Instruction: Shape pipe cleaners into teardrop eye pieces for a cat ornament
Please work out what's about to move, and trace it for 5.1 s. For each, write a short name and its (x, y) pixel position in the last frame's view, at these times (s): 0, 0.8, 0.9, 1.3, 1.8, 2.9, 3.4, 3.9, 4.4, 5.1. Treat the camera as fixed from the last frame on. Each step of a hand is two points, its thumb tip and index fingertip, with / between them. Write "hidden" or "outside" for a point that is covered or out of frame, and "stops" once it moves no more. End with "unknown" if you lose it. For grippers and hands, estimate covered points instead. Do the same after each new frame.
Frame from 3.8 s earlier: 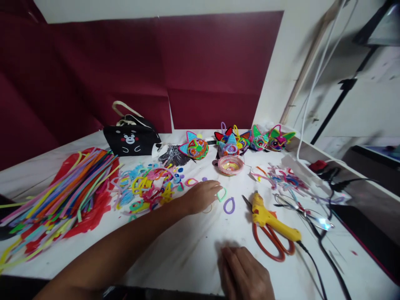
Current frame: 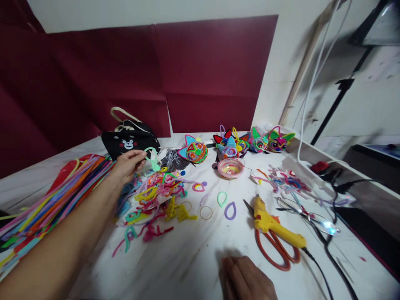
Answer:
large mint green pipe cleaner loop: (154, 163) (180, 179) (181, 181) (175, 192) (178, 192) (180, 192) (183, 190) (187, 195) (201, 209) (200, 205)
pale pink pipe cleaner scrap: hidden (195, 188) (194, 188) (194, 191) (206, 199) (225, 215) (277, 171) hidden hidden hidden
wavy mint green pipe cleaner: (149, 152) hidden hidden hidden hidden (170, 175) (168, 175) (167, 177) (170, 179) (170, 179)
left hand: (150, 154)/(145, 154) (175, 172)/(172, 172) (177, 175)/(174, 175) (172, 181)/(169, 179) (175, 184)/(173, 182) (180, 187)/(176, 185) (181, 188)/(178, 186) (186, 191)/(182, 190) (196, 208)/(192, 208) (199, 213)/(199, 214)
right hand: (229, 267)/(223, 261) (193, 199)/(196, 177) (189, 196)/(189, 182) (187, 192)/(189, 191) (200, 201)/(200, 193) (222, 204)/(220, 204) (276, 168)/(273, 170) (273, 197)/(267, 197) (199, 221)/(202, 230) (203, 216)/(205, 222)

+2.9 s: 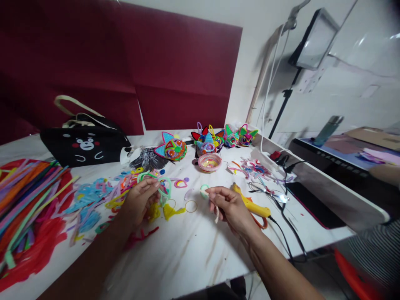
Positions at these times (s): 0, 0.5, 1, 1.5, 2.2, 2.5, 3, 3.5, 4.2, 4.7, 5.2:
large mint green pipe cleaner loop: (164, 191) (166, 188) (171, 193) (188, 203) (187, 199) (184, 205) (185, 207) (207, 223) (203, 232) stops
pale pink pipe cleaner scrap: (211, 203) (249, 161) hidden hidden hidden hidden hidden hidden hidden hidden hidden
left hand: (164, 186)/(158, 185) (164, 186)/(159, 185) (170, 188)/(165, 189) (183, 203)/(178, 204) (186, 207)/(185, 209) (189, 219)/(186, 189) (188, 223)/(188, 195) (191, 212)/(196, 202) (189, 192)/(189, 192) (180, 188)/(180, 192) (190, 188)/(194, 183)
right hand: (208, 193)/(205, 195) (248, 158)/(246, 161) (247, 182)/(243, 183) (187, 214)/(190, 223) (191, 208)/(192, 215) (189, 213)/(190, 221) (191, 215)/(194, 223) (214, 232)/(214, 242) (214, 238)/(213, 249) stops

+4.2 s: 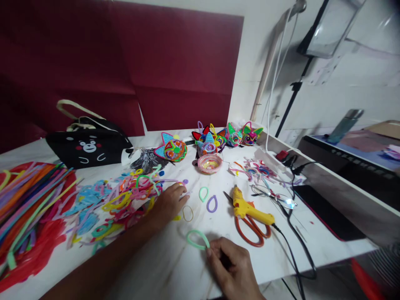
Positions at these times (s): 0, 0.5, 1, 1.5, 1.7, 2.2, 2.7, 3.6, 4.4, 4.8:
bent yellow pipe cleaner piece: (176, 217) (176, 217) (176, 217) (175, 228) (175, 232) (176, 204) (180, 195) (179, 189) (174, 179) (179, 181)
thin brown rubber band: (188, 213) (188, 213) (188, 213) (188, 213) (188, 214) (181, 198) (179, 197) (175, 195) stops
left hand: (186, 195)/(187, 195) (178, 190)/(178, 195) (189, 190)/(193, 185) (186, 214)/(193, 203) (185, 219)/(192, 212) (173, 193)/(177, 192) (175, 195)/(183, 189) (177, 188)/(180, 190) (176, 177)/(173, 177) (179, 180)/(178, 180)

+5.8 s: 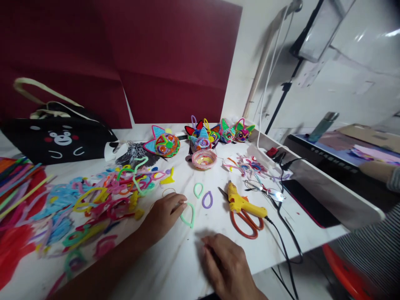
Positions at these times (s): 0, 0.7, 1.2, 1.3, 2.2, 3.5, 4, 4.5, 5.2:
large mint green pipe cleaner loop: (188, 214) (189, 211) (186, 205) (185, 205) (183, 211) (182, 217) (183, 219) stops
small mint green pipe cleaner loop: (198, 190) (198, 190) (198, 190) (198, 189) (195, 212) stops
left hand: (184, 203)/(186, 203) (190, 220)/(192, 202) (184, 210)/(188, 196) (184, 210)/(188, 196) (182, 219)/(187, 201) (177, 221)/(185, 212) (178, 223)/(183, 215) (179, 221)/(183, 220) (180, 222)/(181, 223)
right hand: (207, 251)/(200, 246) (223, 254)/(215, 252) (196, 212)/(191, 206) (195, 207)/(192, 203) (199, 237)/(190, 227) (195, 243)/(187, 237) (191, 242)/(184, 234) stops

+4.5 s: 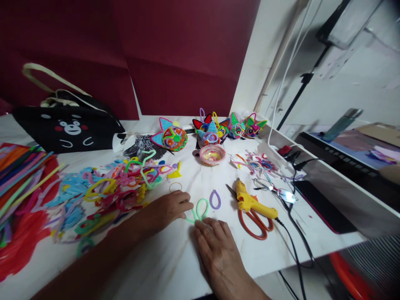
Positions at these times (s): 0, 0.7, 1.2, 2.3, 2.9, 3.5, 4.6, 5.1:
small mint green pipe cleaner loop: (201, 208) (201, 209) (201, 209) (203, 209) (206, 213) (205, 217) (206, 208) (204, 208)
left hand: (185, 215)/(189, 214) (186, 217)/(188, 218) (189, 216)/(189, 221) (185, 209)/(192, 207) (188, 210)/(195, 203) (184, 219)/(194, 210) (183, 225)/(192, 212) (185, 223)/(190, 215)
right hand: (199, 239)/(191, 230) (199, 240)/(191, 232) (198, 241)/(191, 232) (201, 235)/(196, 225) (206, 239)/(199, 232) (215, 241)/(206, 238) (207, 225)/(201, 217) (196, 221)/(195, 230)

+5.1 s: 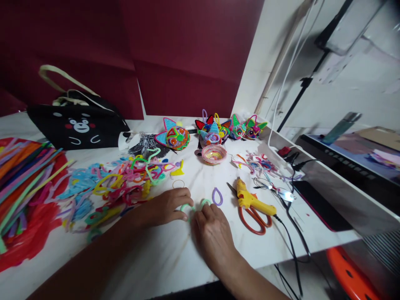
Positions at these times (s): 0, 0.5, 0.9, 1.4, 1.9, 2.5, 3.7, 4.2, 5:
lilac pipe cleaner strip: hidden hidden hidden hidden hidden (171, 167) (184, 181) (187, 184) (190, 186)
left hand: (188, 217)/(192, 210) (189, 216)/(193, 212) (190, 218)/(193, 213) (171, 176)/(169, 176) (166, 168)/(167, 169) (173, 169)/(171, 164) (181, 187)/(185, 188) (184, 188)/(186, 189) (188, 193)/(187, 191)

